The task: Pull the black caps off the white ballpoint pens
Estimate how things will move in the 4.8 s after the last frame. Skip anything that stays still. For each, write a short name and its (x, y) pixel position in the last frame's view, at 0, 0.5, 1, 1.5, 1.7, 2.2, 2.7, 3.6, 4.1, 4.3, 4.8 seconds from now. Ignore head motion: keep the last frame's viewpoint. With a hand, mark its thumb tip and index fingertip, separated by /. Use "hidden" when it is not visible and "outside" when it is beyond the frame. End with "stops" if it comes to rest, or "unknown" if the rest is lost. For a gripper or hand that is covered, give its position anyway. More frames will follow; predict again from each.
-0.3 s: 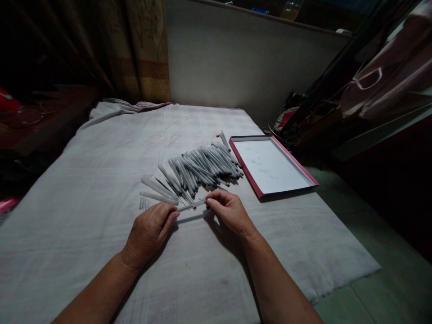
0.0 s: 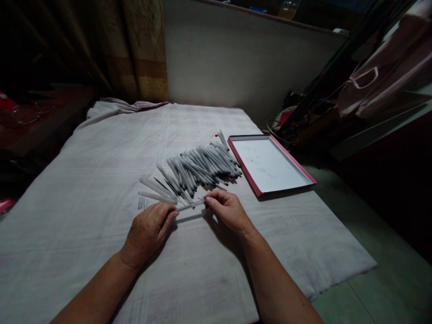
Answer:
white ballpoint pen: (190, 205) (189, 210) (191, 206) (188, 204) (189, 205) (189, 207) (153, 190) (157, 188) (144, 175) (157, 184) (174, 216)
thin black ink refill: hidden hidden hidden hidden hidden hidden (213, 185) (189, 178) (168, 186) hidden hidden
left hand: (177, 213)/(175, 213) (180, 218)/(178, 214) (177, 214)/(172, 224) (175, 214)/(172, 222) (175, 214)/(173, 221) (178, 216)/(174, 221) (147, 198)/(144, 199) (142, 197)/(143, 196) (131, 192)/(136, 190) (142, 199)/(147, 193) (169, 221)/(163, 225)
right hand: (203, 200)/(204, 200) (206, 200)/(206, 199) (210, 197)/(210, 195) (212, 198)/(209, 199) (213, 197)/(209, 198) (206, 199)/(205, 202) (220, 183)/(221, 186) (197, 180)/(198, 182) (172, 191)/(178, 190) (177, 185)/(180, 185) (181, 218)/(185, 219)

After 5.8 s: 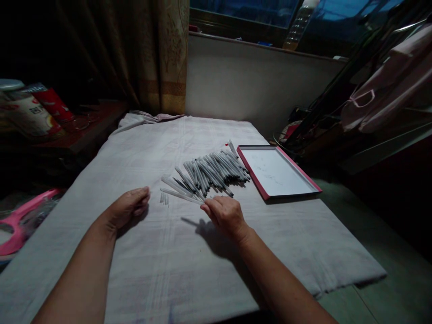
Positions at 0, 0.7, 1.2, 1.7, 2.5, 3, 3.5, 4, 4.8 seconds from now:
white ballpoint pen: hidden hidden hidden (193, 186) (196, 193) (198, 194) (196, 194) (196, 196) (200, 198)
left hand: (156, 188)/(146, 202) (167, 193)/(165, 191) (178, 200)/(183, 190) (181, 198)/(176, 186) (180, 195)/(176, 197) (180, 195)/(177, 197) (180, 195)/(177, 197) (180, 196)/(178, 198) (182, 200)/(175, 213)
right hand: (195, 207)/(201, 210) (197, 192)/(197, 192) (201, 186)/(200, 189) (213, 191)/(213, 192) (215, 192)/(214, 189) (215, 191)/(215, 194) (215, 190)/(215, 193) (213, 193)/(214, 193) (220, 193)/(219, 191)

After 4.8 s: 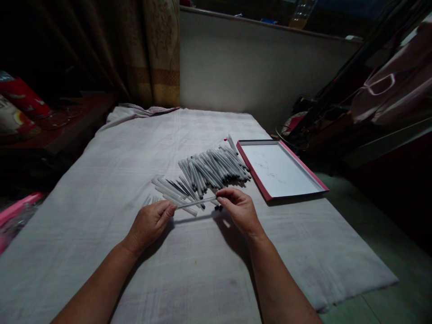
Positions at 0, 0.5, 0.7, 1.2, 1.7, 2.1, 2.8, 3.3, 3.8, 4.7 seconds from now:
white ballpoint pen: (195, 202) (193, 201) (194, 203) (195, 205) (172, 193) (172, 192) (187, 207) (187, 212) (185, 197) (174, 196)
thin black ink refill: hidden hidden hidden hidden (228, 185) (196, 198) hidden hidden hidden hidden
left hand: (175, 206)/(168, 219) (175, 205)/(170, 220) (177, 207)/(172, 218) (178, 209)/(173, 218) (157, 199)/(153, 204) (159, 194)/(153, 196) (175, 209)/(172, 207) (176, 214)/(166, 225) (150, 192)/(149, 192) (164, 200)/(162, 190)
right hand: (217, 198)/(216, 195) (227, 200)/(224, 196) (227, 204)/(221, 198) (217, 196)/(214, 201) (235, 183)/(234, 187) (206, 200)/(204, 201) (206, 199)/(205, 214) (201, 209)/(205, 217) (201, 206)/(194, 200) (188, 206)/(187, 201)

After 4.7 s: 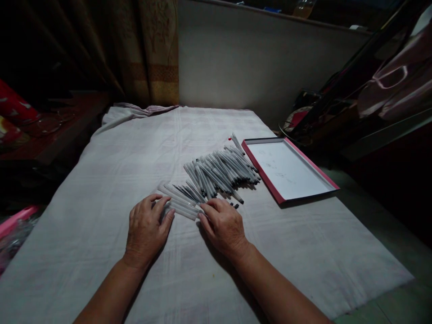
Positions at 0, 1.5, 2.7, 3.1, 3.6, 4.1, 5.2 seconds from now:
white ballpoint pen: hidden hidden hidden hidden (204, 216) (206, 231) (208, 233)
left hand: (173, 209)/(170, 198) (169, 212)/(172, 202) (172, 208)/(175, 194) (182, 219)/(185, 205) (184, 226)/(181, 208) (189, 244)/(183, 236) (191, 246)/(184, 242)
right hand: (199, 214)/(198, 208) (215, 215)/(214, 215) (213, 208)/(214, 208) (216, 209)/(215, 209) (224, 220)/(219, 221) (228, 227)/(225, 226) (228, 227)/(225, 225)

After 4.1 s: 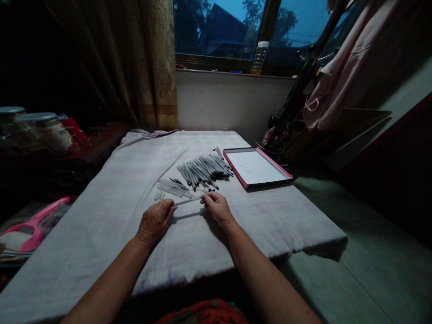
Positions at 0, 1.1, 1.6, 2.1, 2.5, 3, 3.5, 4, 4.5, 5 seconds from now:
white ballpoint pen: (188, 201) (189, 202) (189, 202) (188, 202) (186, 200) (188, 201) (172, 193) (171, 195) (183, 201) (182, 197)
left hand: (176, 207)/(173, 207) (176, 207)/(173, 211) (176, 207)/(174, 211) (175, 208)/(172, 216) (174, 206)/(171, 215) (175, 207)/(173, 213) (164, 200)/(164, 201) (165, 201)/(163, 201) (178, 208)/(172, 216) (176, 197)/(170, 214)
right hand: (201, 194)/(201, 199) (201, 195)/(201, 199) (201, 196)/(202, 198) (206, 196)/(204, 195) (200, 196)/(197, 195) (201, 191)/(201, 195) (223, 181)/(223, 183) (199, 182)/(200, 184) (189, 185)/(191, 195) (189, 183)/(190, 192)

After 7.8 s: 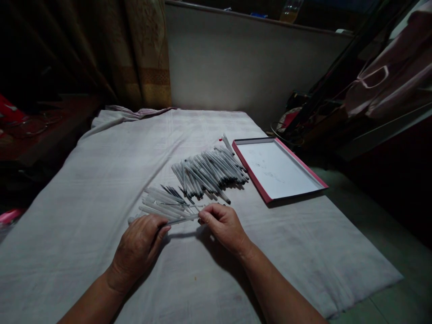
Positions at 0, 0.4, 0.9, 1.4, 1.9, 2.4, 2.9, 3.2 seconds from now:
left hand: (167, 228)/(167, 225) (165, 228)/(165, 225) (166, 228)/(166, 226) (166, 229)/(166, 226) (170, 233)/(166, 231) (167, 231)/(160, 245) (168, 230)/(164, 238) (169, 231)/(163, 238)
right hand: (199, 213)/(199, 221) (199, 212)/(197, 220) (201, 213)/(197, 216) (200, 215)/(198, 215) (201, 215)/(197, 213) (204, 212)/(199, 211) (205, 210)/(203, 211) (203, 210)/(197, 211)

